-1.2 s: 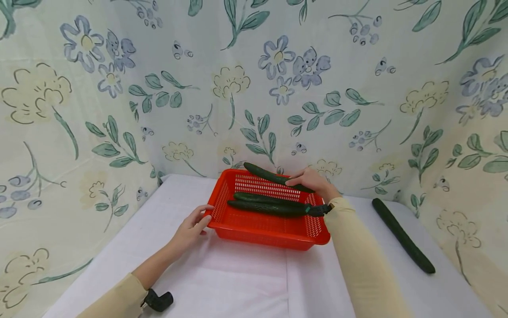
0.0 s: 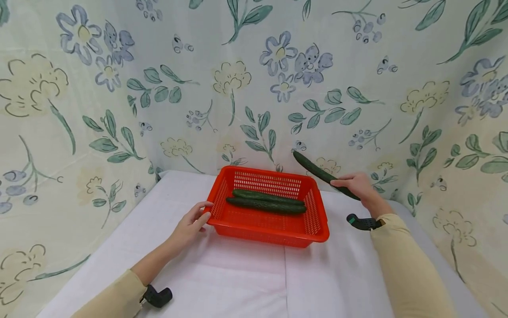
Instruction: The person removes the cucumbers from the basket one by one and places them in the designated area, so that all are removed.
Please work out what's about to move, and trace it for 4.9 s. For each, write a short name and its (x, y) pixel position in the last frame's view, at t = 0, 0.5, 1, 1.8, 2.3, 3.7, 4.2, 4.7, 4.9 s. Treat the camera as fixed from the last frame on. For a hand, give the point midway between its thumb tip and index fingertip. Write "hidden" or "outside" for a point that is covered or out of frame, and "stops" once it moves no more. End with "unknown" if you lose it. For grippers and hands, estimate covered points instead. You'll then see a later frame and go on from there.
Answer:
dark green cucumber: (326, 177) (349, 186) (368, 198) (382, 215) (383, 226) (387, 231) stops
right hand: (337, 181) (361, 189) (379, 198) (395, 220) (397, 232) (396, 237) (394, 229) (375, 208) (365, 200)

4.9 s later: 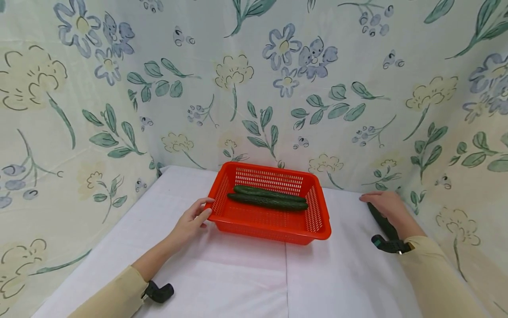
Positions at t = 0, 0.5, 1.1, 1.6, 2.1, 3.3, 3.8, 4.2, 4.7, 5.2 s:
right hand: (368, 198) (345, 183) (312, 176) (290, 179) (280, 187) (277, 201) stops

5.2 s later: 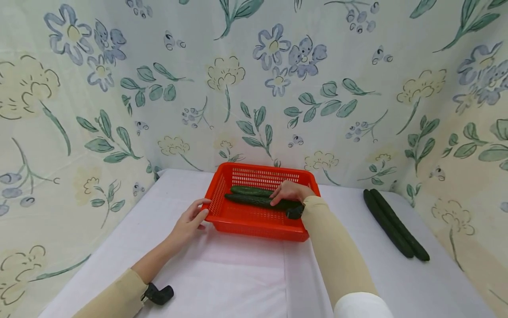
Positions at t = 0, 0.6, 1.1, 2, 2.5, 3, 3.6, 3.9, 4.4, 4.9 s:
right hand: (273, 201) (273, 202) (272, 201) (275, 203) (276, 201) (277, 201) (276, 203) (276, 203) (276, 201) (278, 192)

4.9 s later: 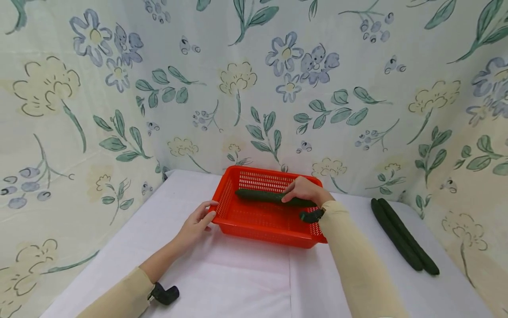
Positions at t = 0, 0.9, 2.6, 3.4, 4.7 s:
dark green cucumber with a pointed tip: (277, 198) (309, 183) hidden (381, 223) (379, 228)
right hand: (285, 197) (318, 185) unknown

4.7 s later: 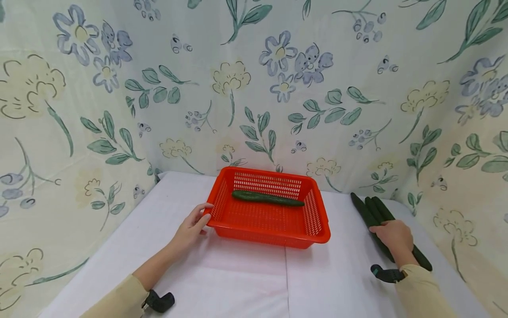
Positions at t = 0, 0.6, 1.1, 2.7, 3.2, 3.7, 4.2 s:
right hand: (383, 230) (380, 215) (348, 190) (281, 187) (283, 195) (284, 200) (281, 201)

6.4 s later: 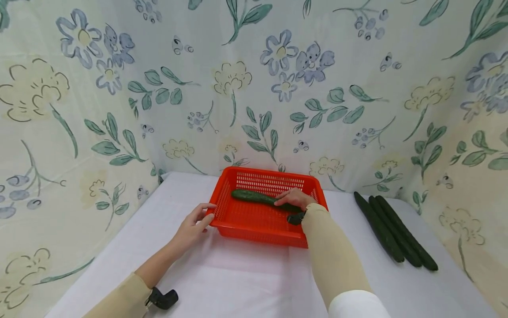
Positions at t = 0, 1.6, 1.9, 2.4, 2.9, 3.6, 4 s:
green cucumber with a thick end: (268, 201) hidden (269, 197) (272, 192) (276, 182) (290, 173) (300, 170)

